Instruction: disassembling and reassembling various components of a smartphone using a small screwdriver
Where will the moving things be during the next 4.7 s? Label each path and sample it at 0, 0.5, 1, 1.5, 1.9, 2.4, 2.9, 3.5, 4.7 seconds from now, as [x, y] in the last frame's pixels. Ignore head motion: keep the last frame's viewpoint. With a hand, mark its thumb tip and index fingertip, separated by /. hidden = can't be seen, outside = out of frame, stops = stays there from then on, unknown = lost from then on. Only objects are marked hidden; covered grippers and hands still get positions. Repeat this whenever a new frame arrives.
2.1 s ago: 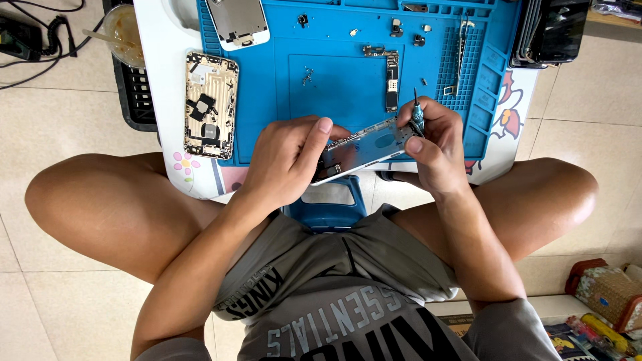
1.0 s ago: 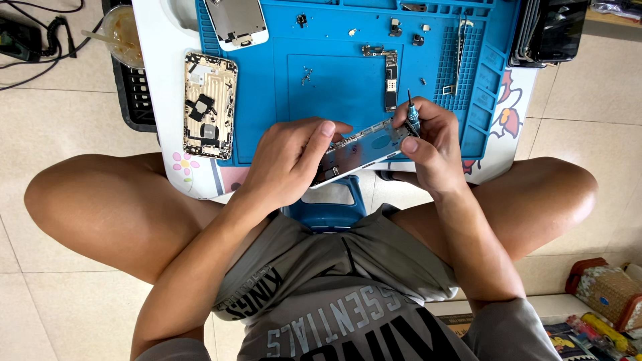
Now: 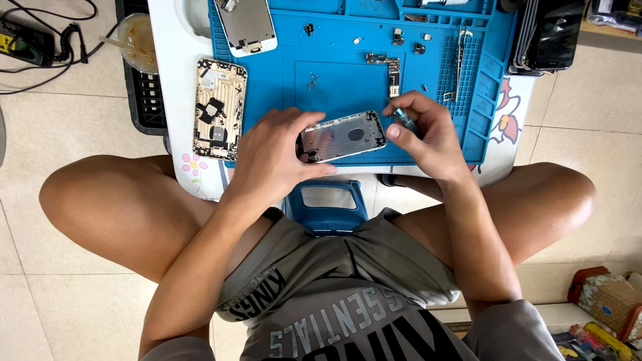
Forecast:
blue precision screwdriver: [404, 119] [403, 110] [397, 109] [392, 111] [387, 110] [392, 102] [393, 100] [392, 100] [384, 109]
small black flex-cable component: [211, 110] [211, 110] [211, 110] [211, 110] [211, 110] [211, 110] [213, 108] [213, 89] [213, 89]
left hand: [330, 172]/[322, 118] [326, 174]/[327, 126] [330, 174]/[324, 129] [330, 173]/[325, 128] [331, 173]/[324, 129] [316, 138]/[294, 102] [218, 116]/[205, 108] [199, 118]/[179, 108] [213, 128]/[215, 136]
right hand: [385, 124]/[383, 110] [407, 102]/[386, 107] [398, 102]/[386, 97] [388, 108]/[389, 100] [384, 107]/[385, 100] [398, 104]/[394, 98] [395, 105]/[391, 94] [394, 107]/[389, 95] [386, 112]/[383, 101]

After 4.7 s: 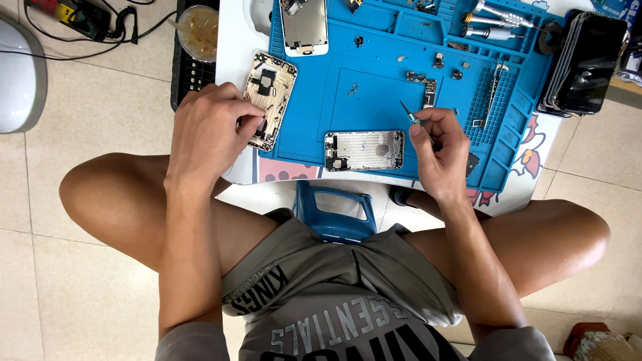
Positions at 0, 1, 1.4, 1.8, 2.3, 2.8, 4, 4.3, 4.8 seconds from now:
blue precision screwdriver: [417, 123] [417, 127] [427, 122] [438, 123] [444, 128] [468, 136] [447, 171] stops
left hand: [255, 116]/[257, 124] [262, 108]/[259, 110] [267, 97]/[271, 98] [392, 150]/[397, 156] [379, 117]/[390, 124] [395, 131]/[401, 138] [388, 136]/[397, 139] stops
right hand: [418, 126]/[416, 116] [416, 129]/[415, 120] [428, 126]/[424, 114] [438, 125]/[435, 113] [441, 130]/[448, 119] [459, 133]/[466, 127] [442, 173]/[442, 163] [441, 177]/[440, 168] [441, 178]/[440, 169]

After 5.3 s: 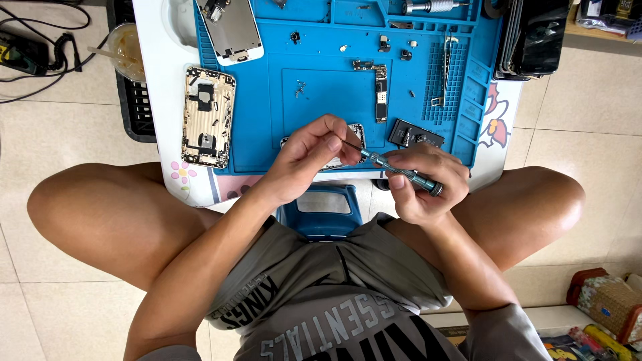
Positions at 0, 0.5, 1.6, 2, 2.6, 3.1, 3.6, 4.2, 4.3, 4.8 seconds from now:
blue precision screwdriver: [396, 169] [397, 158] [391, 147] [382, 146] [369, 159] [370, 159] [372, 159] [392, 142] [401, 143] [400, 167]
left hand: [338, 142]/[347, 141] [337, 143]/[345, 140] [348, 151]/[350, 142] [349, 153]/[350, 146] [359, 170]/[364, 166] [360, 172]/[366, 166] [357, 172]/[363, 169] [340, 145]/[345, 134] [336, 142]/[340, 131] [341, 156]/[345, 141]
right hand: [392, 172]/[392, 164] [398, 163]/[392, 152] [402, 143]/[388, 139] [395, 142]/[380, 139] [379, 143]/[365, 155] [380, 144]/[367, 153] [383, 144]/[368, 153] [411, 135]/[389, 135] [421, 141]/[403, 134] [400, 171]/[399, 161]

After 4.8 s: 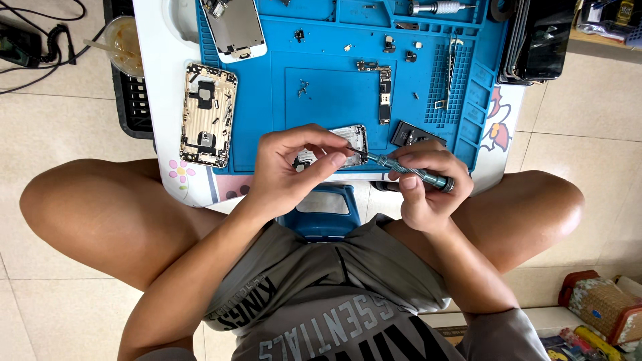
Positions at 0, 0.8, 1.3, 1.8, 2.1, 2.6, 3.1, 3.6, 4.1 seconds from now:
silver phone back housing: [328, 148] [328, 148] [328, 148] [330, 149] [330, 150] [346, 131] [354, 137] [354, 141] [353, 142]
blue precision screwdriver: [405, 169] [399, 167] [423, 145] [419, 141] [416, 136] [414, 135] [380, 148] [376, 152] [374, 154]
left hand: [347, 158]/[350, 143] [341, 156]/[346, 147] [308, 136]/[311, 125] [314, 131]/[314, 130] [314, 128]/[312, 129] [311, 121]/[326, 106] [321, 128]/[339, 113] [323, 132]/[340, 118] [324, 133]/[339, 118]
right hand: [405, 174]/[404, 164] [403, 171]/[401, 162] [435, 151]/[425, 140] [426, 143]/[421, 134] [422, 138]/[416, 130] [415, 137]/[418, 123] [379, 150]/[385, 142] [375, 152]/[378, 148] [374, 153]/[376, 150]

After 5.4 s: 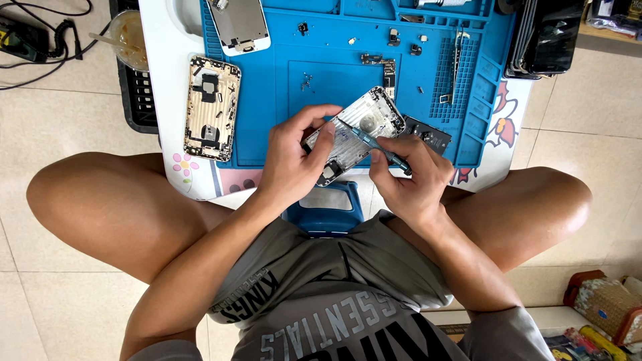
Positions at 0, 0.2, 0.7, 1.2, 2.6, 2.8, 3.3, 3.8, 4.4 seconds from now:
silver phone back housing: [354, 135] [350, 134] [335, 137] stops
blue precision screwdriver: [375, 145] [378, 146] [404, 119] [399, 122] [392, 138] [390, 140] [399, 147] [409, 163] [409, 161]
left hand: [328, 129]/[343, 112] [326, 126]/[339, 109] [323, 128]/[330, 119] [318, 125]/[323, 122] [340, 128]/[343, 121] [340, 126]/[342, 121] [342, 132]/[344, 129] [353, 149]/[353, 147] [352, 149]/[350, 148]
right hand: [377, 145]/[380, 140] [377, 146]/[381, 142] [410, 122]/[406, 111] [401, 124]/[400, 111] [387, 137]/[388, 131] [385, 141]/[388, 135] [394, 147]/[398, 142] [407, 160]/[407, 155] [406, 160]/[407, 155]

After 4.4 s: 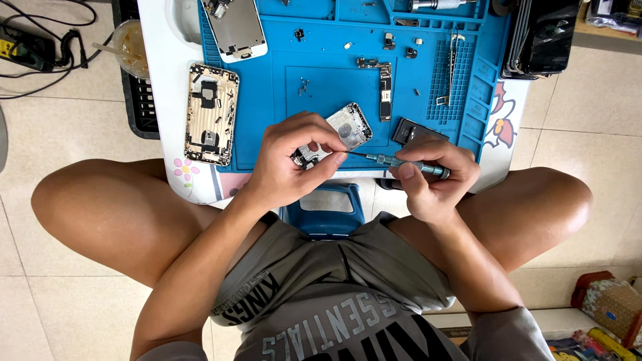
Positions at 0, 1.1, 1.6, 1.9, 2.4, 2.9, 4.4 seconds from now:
blue precision screwdriver: [403, 163] [399, 151] [396, 147] [406, 139] [404, 135] [396, 136] [363, 146]
left hand: [345, 152]/[344, 152] [341, 145]/[340, 151] [338, 147]/[341, 141] [311, 129]/[316, 126] [313, 130]/[314, 128] [307, 129]/[308, 127] [311, 119]/[324, 108]
right hand: [399, 163]/[401, 157] [406, 143]/[404, 147] [389, 149]/[397, 142] [408, 138]/[412, 132] [405, 134]/[408, 127] [396, 136]/[398, 127] [364, 152]/[364, 144]

